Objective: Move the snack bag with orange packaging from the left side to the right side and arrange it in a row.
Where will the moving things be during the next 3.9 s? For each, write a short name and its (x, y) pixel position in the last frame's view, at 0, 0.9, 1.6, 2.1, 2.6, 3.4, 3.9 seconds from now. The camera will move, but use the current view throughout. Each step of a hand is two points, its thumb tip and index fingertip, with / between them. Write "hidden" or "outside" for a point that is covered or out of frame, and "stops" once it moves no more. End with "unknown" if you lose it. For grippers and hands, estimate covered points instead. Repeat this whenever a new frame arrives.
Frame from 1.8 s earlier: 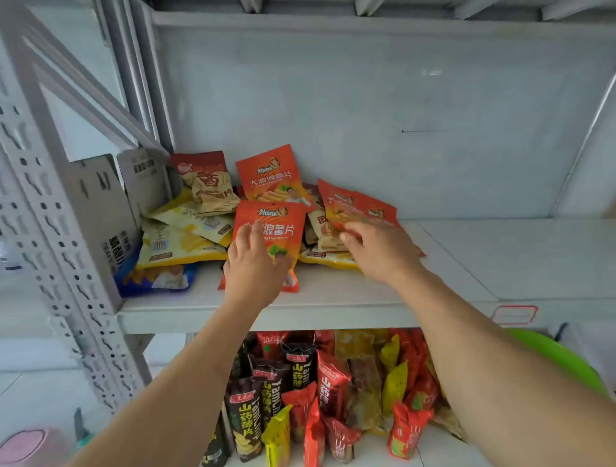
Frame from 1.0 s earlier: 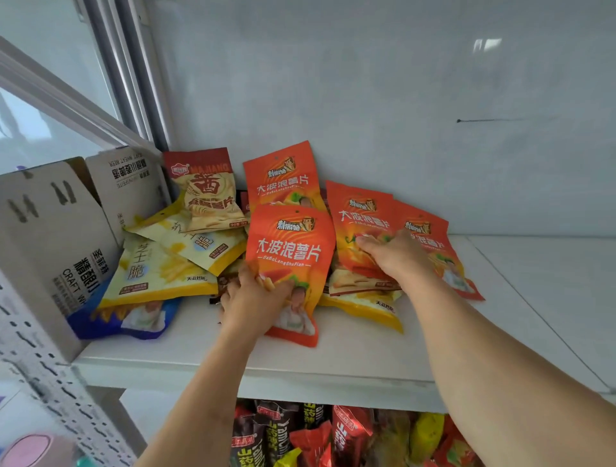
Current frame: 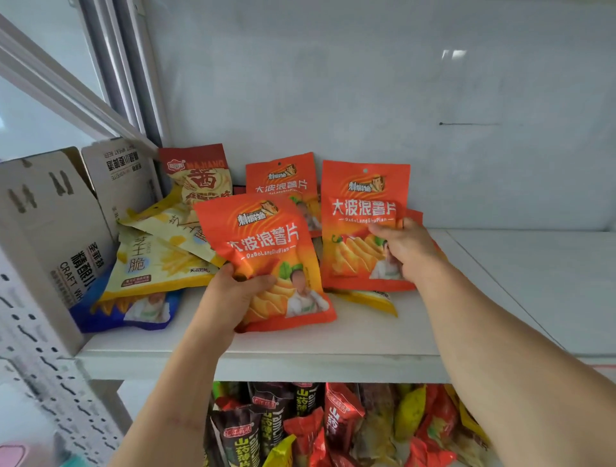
orange chip bag: (267, 262) (550, 285) outside outside outside outside outside
orange chip bag: (366, 226) outside outside outside outside outside outside
left hand: (278, 283)/(264, 267) (555, 317)/(534, 293) outside outside outside outside (615, 272)/(615, 269)
right hand: (365, 222)/(381, 229) outside outside outside outside outside outside

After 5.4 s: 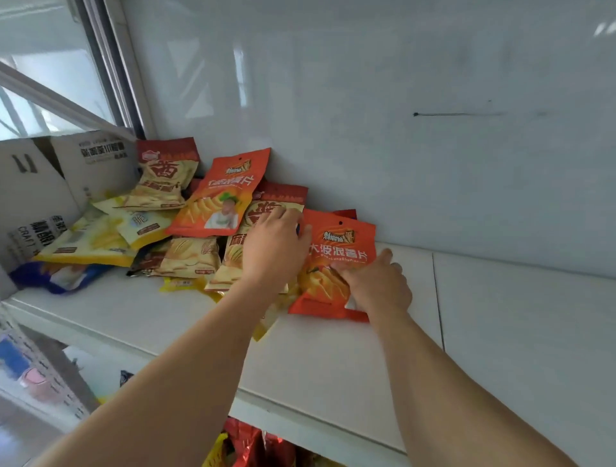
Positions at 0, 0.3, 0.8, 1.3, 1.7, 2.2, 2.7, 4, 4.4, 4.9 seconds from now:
orange chip bag: (334, 265) (341, 264) (340, 250) (331, 260) (332, 263) (326, 256) (510, 299) outside outside outside
orange chip bag: (221, 195) (221, 195) (227, 191) (241, 202) (244, 205) (234, 202) (369, 265) outside outside outside
left hand: (305, 222)/(298, 219) (292, 208)/(289, 204) (228, 200)/(206, 184) (241, 214)/(206, 198) (242, 213)/(215, 205) (226, 208)/(217, 210) (351, 284)/(361, 268) outside outside outside
right hand: (332, 260)/(385, 252) (338, 256)/(373, 255) (331, 240)/(347, 238) (328, 251)/(334, 257) (333, 251)/(338, 259) (337, 246)/(340, 255) (503, 320)/(509, 321) outside outside outside

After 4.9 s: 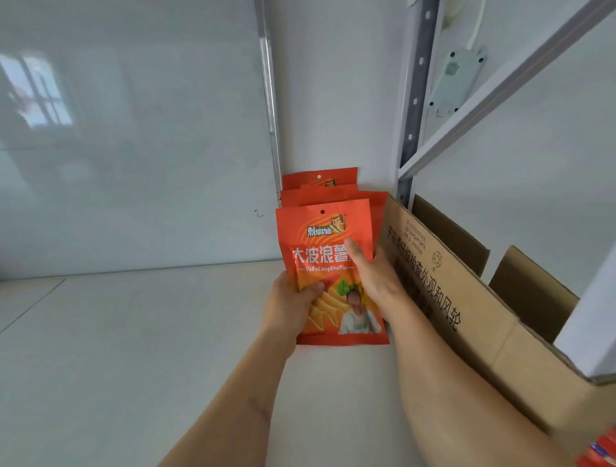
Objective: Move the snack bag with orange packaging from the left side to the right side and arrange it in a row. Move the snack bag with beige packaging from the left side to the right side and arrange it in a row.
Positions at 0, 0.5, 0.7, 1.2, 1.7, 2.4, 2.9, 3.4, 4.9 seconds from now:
orange chip bag: (330, 272) (328, 258) (326, 268) (336, 281) stops
beige chip bag with red top: outside outside outside outside outside outside outside outside (136, 274)
left hand: (324, 280)/(315, 274) (320, 262)/(308, 260) (311, 267)/(290, 263) (171, 327)/(167, 315) outside outside outside outside outside
right hand: (347, 236)/(354, 238) (334, 232)/(353, 236) (333, 241)/(374, 231) (226, 312)/(227, 303) outside outside outside outside (78, 290)/(92, 289)

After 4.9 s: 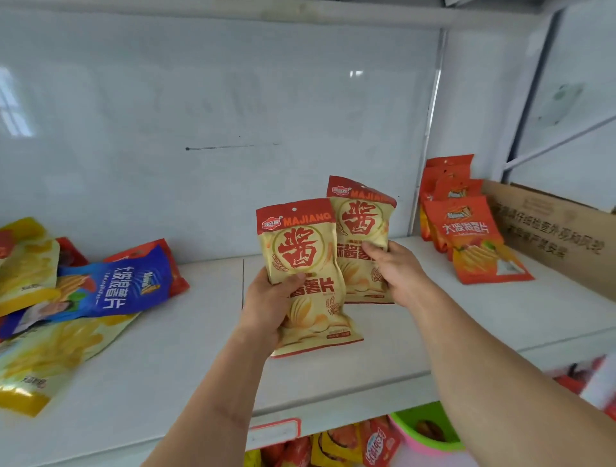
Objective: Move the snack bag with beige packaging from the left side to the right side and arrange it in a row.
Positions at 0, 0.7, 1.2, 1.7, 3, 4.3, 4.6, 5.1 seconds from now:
beige chip bag with red top: (306, 276) (358, 245) (368, 240) (375, 232) (369, 179) stops
beige chip bag with red top: (361, 239) (396, 210) (391, 204) (388, 167) stops
beige chip bag with red top: outside outside outside outside outside outside outside (48, 256)
left hand: (306, 276)/(300, 266) (365, 239)/(357, 234) (380, 234)/(373, 231) (389, 227)/(378, 228) (177, 325)/(166, 323) outside outside outside
right hand: (360, 243)/(358, 244) (397, 216)/(398, 216) (410, 207)/(398, 218) (397, 220)/(395, 222) (228, 304)/(220, 294) outside outside (27, 253)/(48, 251)

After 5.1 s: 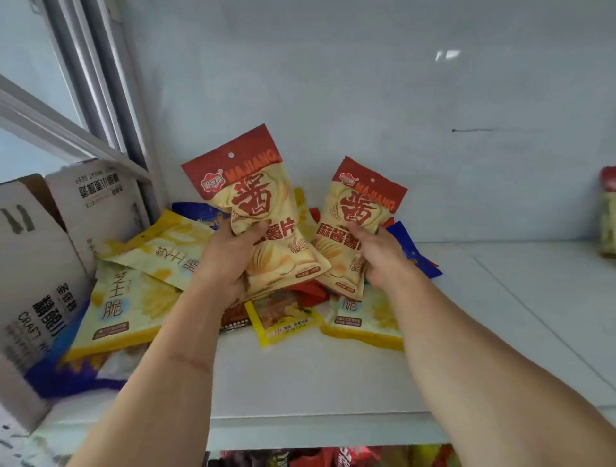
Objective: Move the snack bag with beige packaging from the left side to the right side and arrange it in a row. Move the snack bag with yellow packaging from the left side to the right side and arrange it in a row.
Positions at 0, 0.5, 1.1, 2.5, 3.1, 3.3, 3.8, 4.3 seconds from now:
beige chip bag with red top: (258, 212) (500, 281) outside outside outside outside stops
beige chip bag with red top: (354, 227) (550, 248) outside outside outside stops
left hand: (269, 224)/(268, 213) (477, 279)/(465, 275) outside outside outside outside outside/(612, 256) (551, 298)/(522, 290)
right hand: (345, 223)/(348, 223) (525, 242)/(522, 246) outside outside outside outside outside (568, 301)/(558, 293)

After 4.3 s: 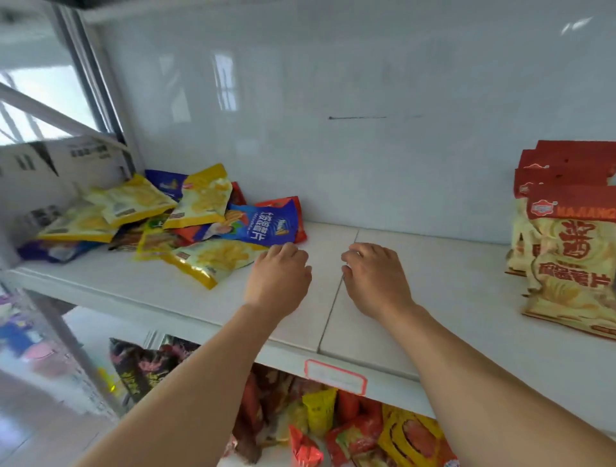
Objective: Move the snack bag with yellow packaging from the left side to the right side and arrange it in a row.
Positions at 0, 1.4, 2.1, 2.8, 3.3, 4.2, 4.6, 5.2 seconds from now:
yellow fries snack bag: (133, 200) (129, 204) (125, 193) (200, 199) (327, 218) (383, 231) (404, 228) (423, 226)
yellow fries snack bag: (202, 196) (198, 200) (195, 194) (256, 191) (390, 207) (445, 209) (452, 203) (473, 182)
left hand: (308, 262)/(303, 255) (122, 198)/(82, 200) (118, 187)/(110, 188) (161, 193)/(172, 192) (303, 213)/(307, 210) (376, 233)/(373, 227) (397, 233)/(392, 224) (418, 228)/(405, 227)
right hand: (350, 274)/(349, 267) (182, 198)/(222, 191) (175, 195)/(202, 193) (237, 200)/(247, 199) (376, 217)/(388, 215) (430, 220)/(445, 213) (460, 207)/(459, 216) (445, 223)/(455, 230)

